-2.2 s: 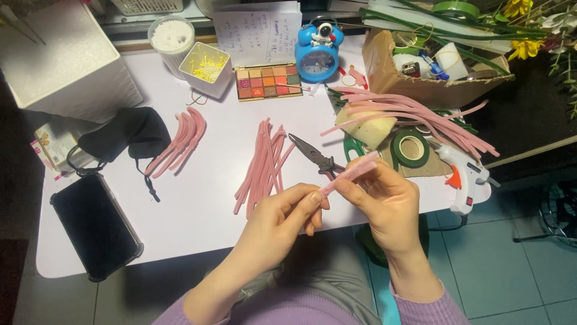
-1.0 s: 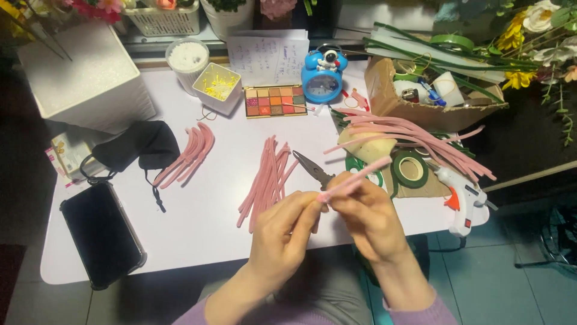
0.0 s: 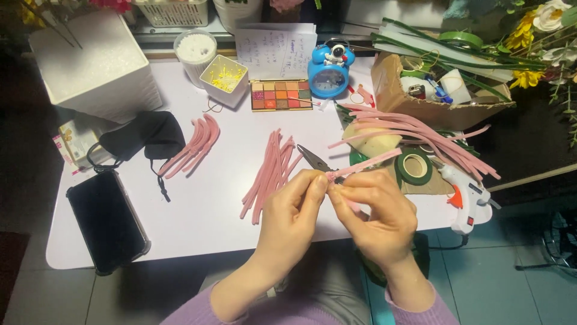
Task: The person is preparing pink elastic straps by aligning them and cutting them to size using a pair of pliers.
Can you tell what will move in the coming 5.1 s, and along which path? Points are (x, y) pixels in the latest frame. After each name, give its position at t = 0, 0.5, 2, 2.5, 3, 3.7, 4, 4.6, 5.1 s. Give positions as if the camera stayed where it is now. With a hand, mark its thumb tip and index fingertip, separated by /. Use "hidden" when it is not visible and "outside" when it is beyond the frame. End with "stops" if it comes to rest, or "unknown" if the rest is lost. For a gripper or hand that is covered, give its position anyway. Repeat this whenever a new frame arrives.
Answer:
pink pipe-cleaner petal with stem: (334, 175) (338, 178) (341, 183) (335, 179) (345, 192) (339, 176) (337, 179) (342, 183) (355, 223)
left hand: (322, 181)/(333, 187) (334, 186)/(336, 180) (334, 182)/(331, 183) (328, 183)/(332, 184) (341, 196)/(339, 192) (330, 183)/(332, 185) (328, 183)/(335, 190) (335, 189)/(333, 188) (342, 219)/(348, 217)
right hand: (331, 191)/(339, 192) (338, 197)/(335, 198) (357, 198)/(349, 184) (336, 190)/(328, 185) (356, 191)/(357, 185) (336, 195)/(338, 183) (340, 196)/(352, 178) (344, 186)/(351, 183) (349, 216)/(359, 217)

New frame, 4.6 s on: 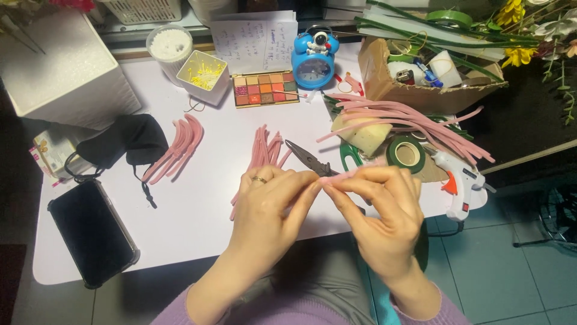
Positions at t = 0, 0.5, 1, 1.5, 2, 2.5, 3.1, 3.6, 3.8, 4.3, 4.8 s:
pink pipe-cleaner petal with stem: (326, 181) (342, 221) (332, 195) (332, 180) (329, 192) (339, 190) (316, 183) (315, 187) (318, 195) (320, 198) (326, 195)
left hand: (319, 187)/(318, 186) (328, 219)/(335, 216) (322, 198)/(332, 201) (316, 186)/(320, 177) (319, 198)/(320, 203) (325, 183)/(323, 187) (308, 180)/(309, 175) (316, 191)/(312, 194) (315, 195)/(317, 199) (325, 213)/(326, 206) (321, 209)/(325, 212)
right hand: (328, 184)/(335, 180) (336, 215)/(347, 215) (345, 196)/(334, 190) (335, 188)/(337, 196) (328, 197)/(328, 195) (339, 197)/(338, 196) (327, 192)/(326, 184) (317, 203)/(316, 203) (321, 211)/(325, 217) (327, 176)/(326, 174) (344, 176)/(342, 169)

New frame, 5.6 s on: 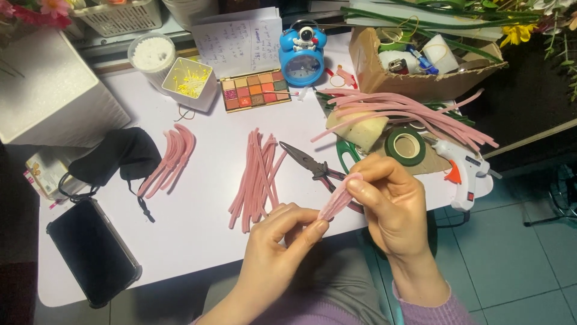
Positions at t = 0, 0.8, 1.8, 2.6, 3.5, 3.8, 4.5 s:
pink pipe-cleaner petal with stem: (330, 209) (289, 194) (272, 193) (277, 214) (277, 222) (279, 226) (272, 210)
long-nose pliers: (319, 170) (320, 170) (335, 215) (350, 234) (351, 235) (358, 238) (356, 215)
left hand: (323, 225)/(326, 226) (293, 196)/(301, 196) (276, 190)/(284, 195) (290, 210)/(298, 213) (295, 214)/(300, 220) (298, 218)/(306, 219) (288, 202)/(297, 208)
right hand: (353, 182)/(358, 183) (328, 192)/(337, 185) (346, 263)/(333, 243) (360, 259)/(361, 252) (359, 258)/(370, 260) (363, 261)/(376, 218) (360, 236)/(358, 205)

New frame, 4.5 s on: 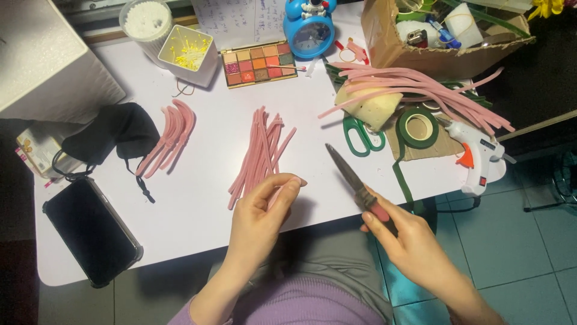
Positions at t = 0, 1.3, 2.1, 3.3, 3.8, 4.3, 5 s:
pink pipe-cleaner petal with stem: (278, 191) (317, 216) (328, 206) (341, 194) (329, 220) (330, 215) (339, 229)
long-nose pliers: (364, 198) (340, 152) stops
left hand: (295, 183)/(303, 190) (316, 198)/(317, 201) (329, 219)/(326, 211) (331, 210)/(334, 220) (324, 196)/(325, 200) (329, 196)/(328, 200) (332, 203)/(328, 209)
right hand: (367, 219)/(365, 187) (329, 204)/(327, 184) (341, 192)/(347, 175) (334, 193)/(336, 194) (334, 206)/(337, 192) (342, 202)/(338, 185) (347, 201)/(347, 199)

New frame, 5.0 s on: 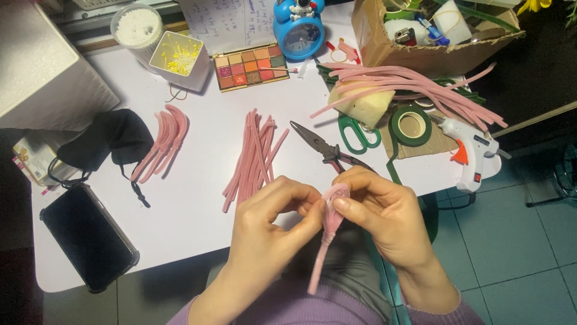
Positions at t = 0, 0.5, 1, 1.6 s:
pink pipe-cleaner petal with stem: (329, 229) (326, 230) (320, 229) (317, 233)
left hand: (321, 204)/(317, 209) (331, 205)/(329, 200) (326, 201)/(323, 200) (325, 202)/(322, 203)
right hand: (337, 201)/(337, 200) (337, 197)/(343, 188) (334, 198)/(337, 189) (335, 198)/(338, 189)

